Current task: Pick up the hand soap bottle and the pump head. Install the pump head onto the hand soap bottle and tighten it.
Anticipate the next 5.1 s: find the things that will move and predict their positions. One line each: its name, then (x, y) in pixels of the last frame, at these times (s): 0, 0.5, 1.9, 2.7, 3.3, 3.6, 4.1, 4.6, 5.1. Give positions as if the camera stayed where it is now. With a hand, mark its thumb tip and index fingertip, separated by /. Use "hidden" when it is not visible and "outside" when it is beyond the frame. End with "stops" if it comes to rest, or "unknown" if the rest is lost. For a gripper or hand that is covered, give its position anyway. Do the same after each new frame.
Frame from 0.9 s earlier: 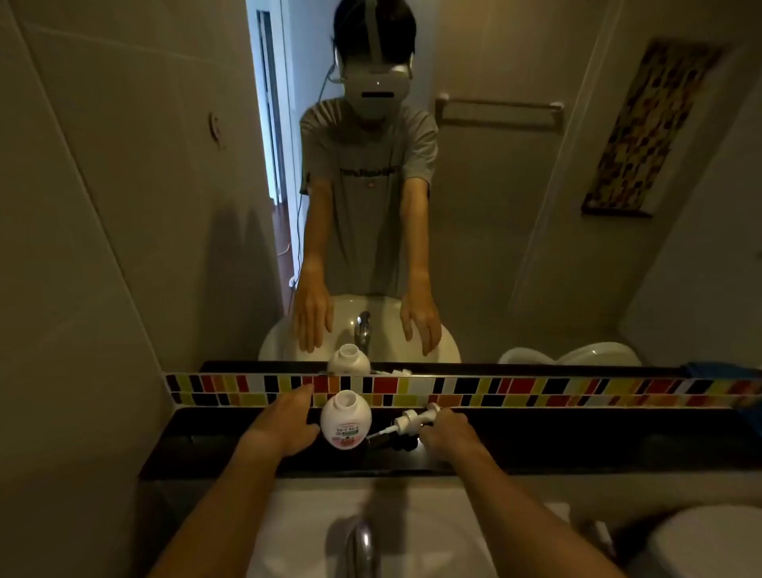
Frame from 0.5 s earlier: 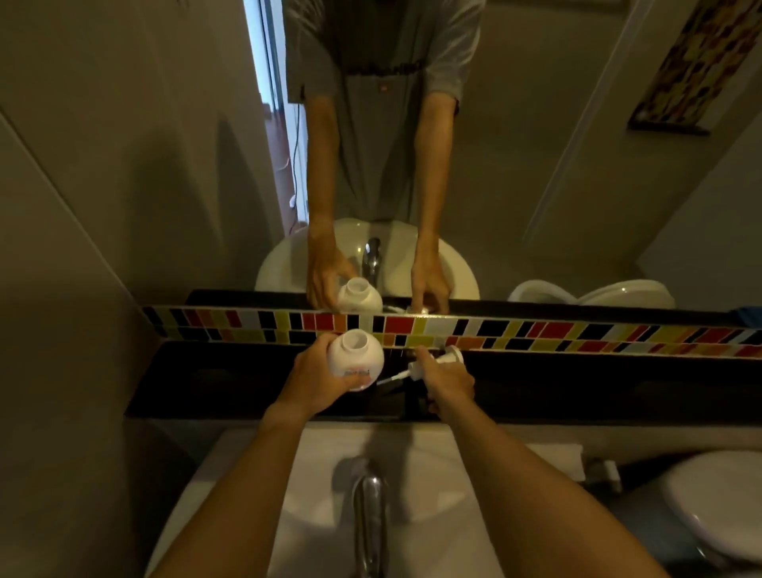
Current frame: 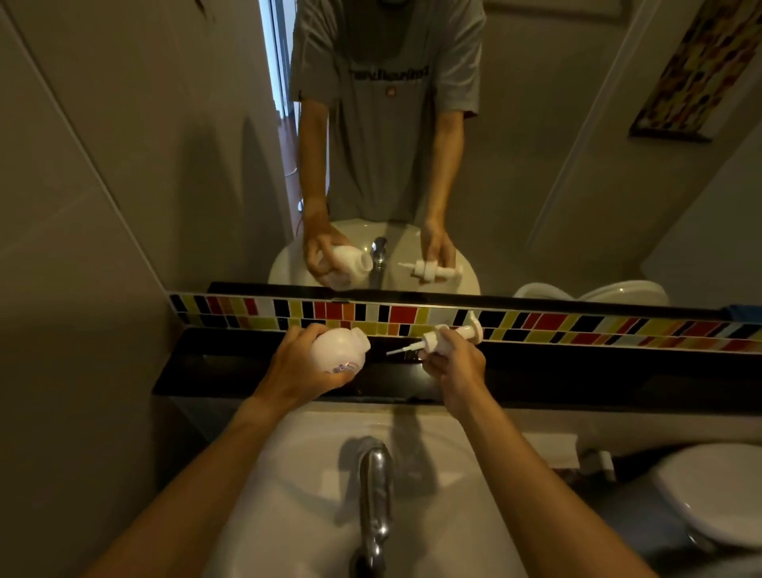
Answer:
white hand soap bottle: (338, 352) (378, 461) (390, 469) (388, 452) (386, 453) (380, 449) (385, 443) (397, 441) (396, 448)
white pump head: (442, 340) (445, 409) (441, 406) (438, 400) (425, 381) (419, 378) (426, 365) (428, 353) (432, 358)
left hand: (354, 376)/(331, 331) (413, 495)/(380, 406) (406, 465)/(379, 413) (408, 453)/(377, 399) (392, 434)/(387, 416) (391, 434)/(375, 405) (414, 442)/(367, 389) (375, 409)/(374, 387) (373, 423)/(378, 393)
right hand: (439, 330)/(435, 333) (426, 428)/(420, 412) (432, 406)/(420, 408) (430, 406)/(419, 395) (423, 396)/(402, 394) (417, 393)/(399, 390) (422, 378)/(405, 378) (454, 328)/(409, 337) (455, 329)/(405, 344)

